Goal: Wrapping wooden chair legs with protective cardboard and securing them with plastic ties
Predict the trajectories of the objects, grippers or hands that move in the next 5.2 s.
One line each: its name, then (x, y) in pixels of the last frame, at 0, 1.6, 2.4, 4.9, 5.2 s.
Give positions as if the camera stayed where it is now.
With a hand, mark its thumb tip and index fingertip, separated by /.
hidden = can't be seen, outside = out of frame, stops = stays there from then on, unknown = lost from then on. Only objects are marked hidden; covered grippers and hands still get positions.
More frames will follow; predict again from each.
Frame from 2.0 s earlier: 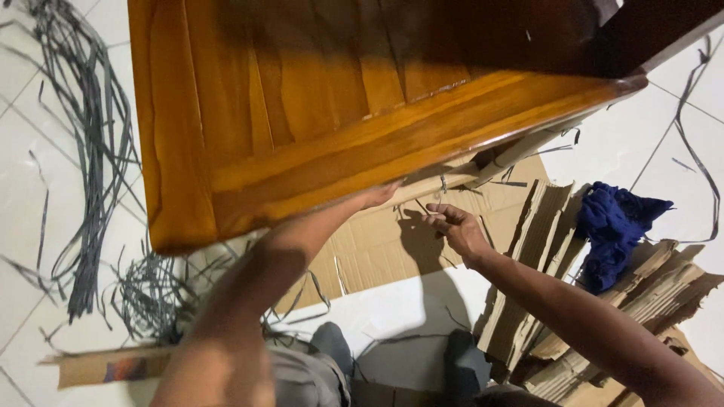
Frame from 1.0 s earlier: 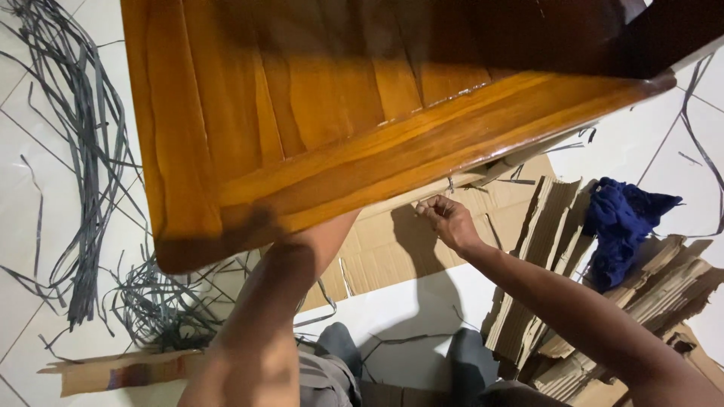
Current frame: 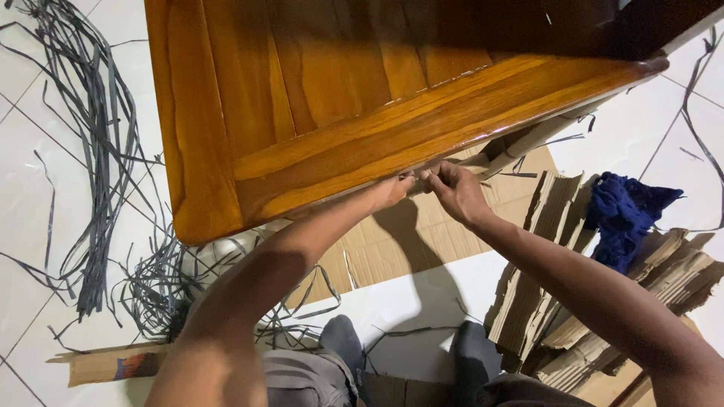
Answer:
short dark plastic tie: (412, 175) (413, 190) (412, 191) (404, 178) (405, 180)
left hand: (414, 185)/(409, 176) (382, 198)/(404, 181) (378, 190)/(391, 177) (382, 176)/(389, 168) (380, 184)/(383, 173)
right hand: (425, 176)/(425, 187) (426, 196)/(429, 205) (407, 207)/(404, 199) (412, 194)/(411, 191) (418, 187)/(417, 183)

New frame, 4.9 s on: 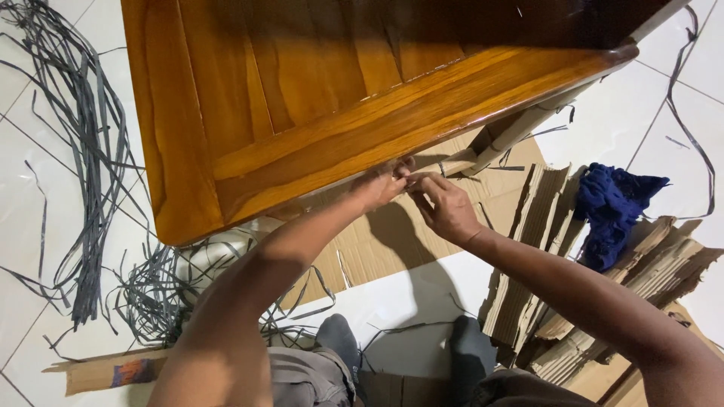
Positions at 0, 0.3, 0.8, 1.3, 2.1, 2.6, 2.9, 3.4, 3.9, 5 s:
left hand: (383, 175)/(390, 168) (382, 183)/(384, 172) (395, 183)/(398, 172) (407, 184)/(402, 170) (385, 188)/(390, 181) (361, 190)/(386, 173) (374, 196)/(395, 174) (386, 190)/(401, 177) (378, 187)/(395, 173) (401, 179)/(406, 181)
right hand: (414, 193)/(413, 190) (420, 186)/(418, 181) (414, 182)/(422, 178) (415, 186)/(417, 189) (416, 193)/(418, 194) (418, 200)/(418, 195) (420, 195)/(420, 203) (428, 205)/(426, 201) (430, 202)/(427, 197) (430, 197)/(426, 193)

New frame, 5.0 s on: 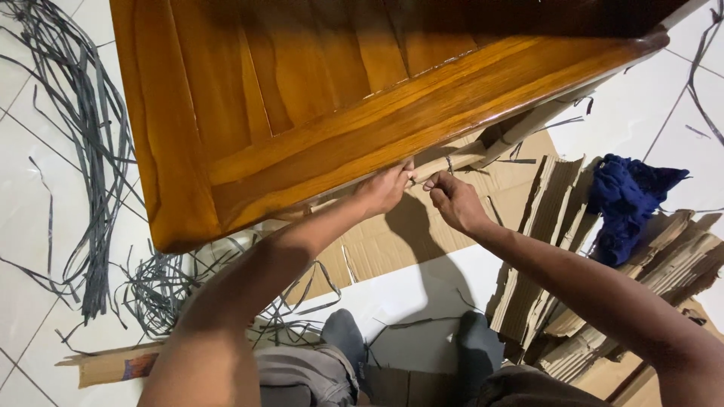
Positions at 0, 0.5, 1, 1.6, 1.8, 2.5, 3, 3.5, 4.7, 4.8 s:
right hand: (434, 195)/(430, 191) (427, 187)/(423, 186) (423, 186)/(416, 180) (417, 184)/(418, 182) (417, 182)/(418, 182) (420, 179)/(419, 180) (416, 178)/(422, 174) (416, 179)/(423, 176) (418, 183)/(420, 180) (420, 184)/(420, 182)

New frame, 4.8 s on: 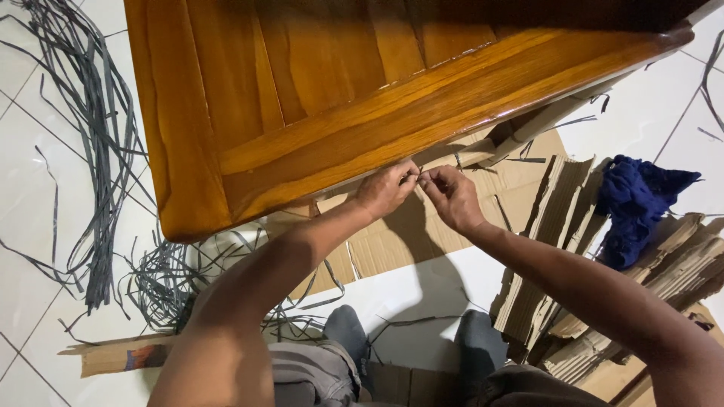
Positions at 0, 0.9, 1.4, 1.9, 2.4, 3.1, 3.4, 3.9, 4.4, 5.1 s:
left hand: (411, 182)/(411, 180) (412, 180)/(410, 181) (413, 182)/(410, 184) (415, 182)/(411, 184) (413, 183)/(411, 181) (407, 185)/(417, 163) (389, 185)/(406, 158) (423, 215)/(437, 206) (404, 246)/(406, 242) (309, 230)/(303, 226)
right hand: (423, 185)/(423, 182) (420, 185)/(423, 183) (426, 191)/(432, 195) (429, 196)/(433, 200) (414, 214)/(418, 215) (427, 224)/(431, 224) (438, 224)/(440, 226) (461, 230)/(459, 228) (440, 217)/(440, 213) (423, 161)/(431, 153)

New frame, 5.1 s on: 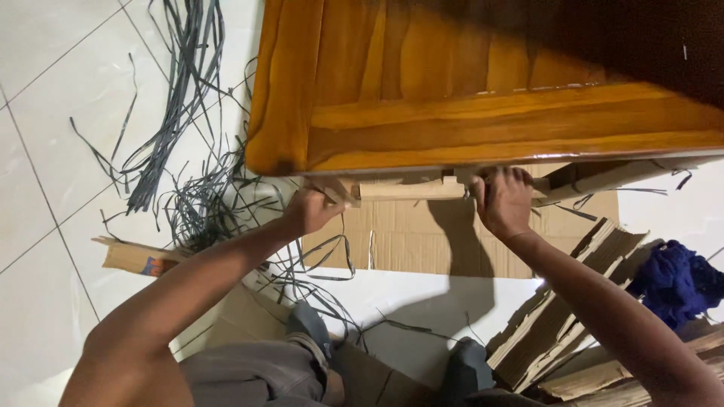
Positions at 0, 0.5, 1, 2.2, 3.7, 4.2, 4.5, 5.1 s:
short dark plastic tie: hidden hidden hidden hidden (364, 241) (427, 216) (433, 237) (456, 210)
left hand: (344, 209)/(339, 203) (338, 208)/(353, 206) (359, 187)/(334, 206) (359, 244)/(361, 232) (358, 233)/(361, 223) (404, 226)/(407, 235) (404, 230)/(404, 238) (425, 191)/(420, 197)
right hand: (475, 177)/(485, 171) (482, 175)/(486, 181) (491, 178)/(506, 166) (532, 277)/(537, 278) (411, 245)/(402, 237) (458, 222)/(457, 213) (471, 256)/(474, 249) (464, 219)/(466, 230)

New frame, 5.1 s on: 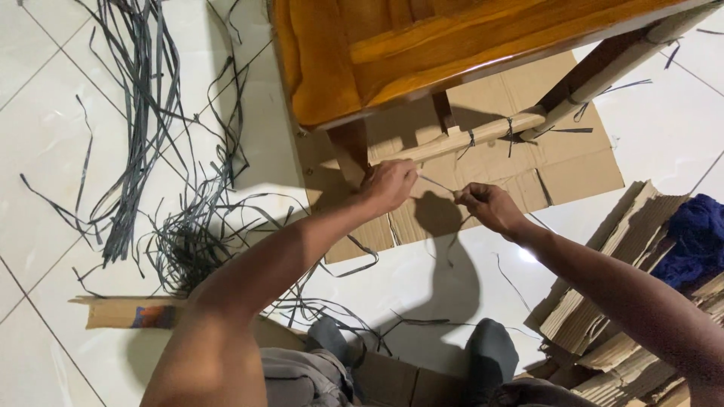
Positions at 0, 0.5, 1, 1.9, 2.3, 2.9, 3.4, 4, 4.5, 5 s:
short dark plastic tie: (446, 189) (419, 178) (405, 180) (398, 181) (398, 153) (402, 158) (402, 173) (404, 164) (406, 176) (408, 172)
left hand: (413, 174)/(409, 182) (397, 165)/(401, 151) (393, 155)/(390, 159) (394, 152)/(393, 158) (393, 154)/(393, 156) (396, 157)/(397, 154) (393, 147)/(390, 152) (398, 155)/(402, 152) (396, 153)/(399, 149) (394, 149)/(398, 143)
right hand: (455, 196)/(458, 207) (421, 186)/(419, 191) (404, 176)/(401, 184) (403, 191)/(403, 194) (402, 137)/(406, 152) (405, 120)/(406, 139) (411, 184)/(409, 168) (403, 176)/(401, 187) (412, 195)/(413, 200) (418, 189)/(418, 188)

